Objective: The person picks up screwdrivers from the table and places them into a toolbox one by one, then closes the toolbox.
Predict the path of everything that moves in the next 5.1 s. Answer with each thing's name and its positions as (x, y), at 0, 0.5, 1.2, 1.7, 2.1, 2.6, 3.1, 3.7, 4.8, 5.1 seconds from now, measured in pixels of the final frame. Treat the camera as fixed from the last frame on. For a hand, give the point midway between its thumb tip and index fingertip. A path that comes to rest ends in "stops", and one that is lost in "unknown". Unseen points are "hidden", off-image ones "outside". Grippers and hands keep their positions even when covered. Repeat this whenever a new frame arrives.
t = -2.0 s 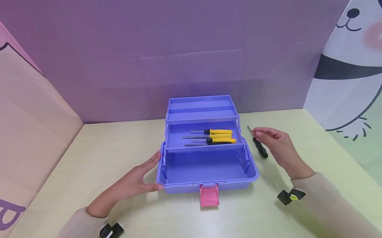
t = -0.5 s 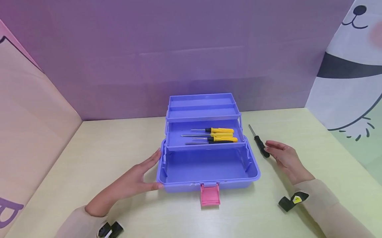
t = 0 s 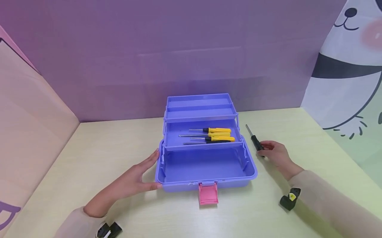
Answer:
black-handled screwdriver: (255, 141) (253, 141) (256, 137) (258, 133) (258, 131) (260, 127) (268, 120) (269, 115) (255, 114) (250, 116)
right hand: (252, 147) (252, 147) (256, 141) (260, 137) (261, 134) (263, 131) (270, 125) (272, 120) (260, 120) (256, 120)

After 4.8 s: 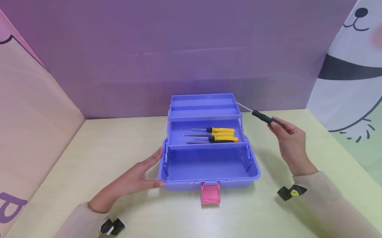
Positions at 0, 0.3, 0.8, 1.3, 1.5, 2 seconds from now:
black-handled screwdriver: (259, 115) (255, 116) (243, 122) (233, 123) (231, 124) (224, 126)
right hand: (265, 120) (261, 121) (250, 124) (241, 124) (238, 124) (231, 125)

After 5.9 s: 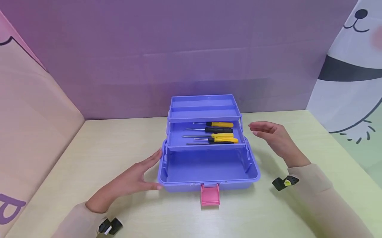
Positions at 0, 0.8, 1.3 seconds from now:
left hand: (157, 166) (155, 141) (161, 139)
right hand: (243, 128) (241, 132) (238, 136)

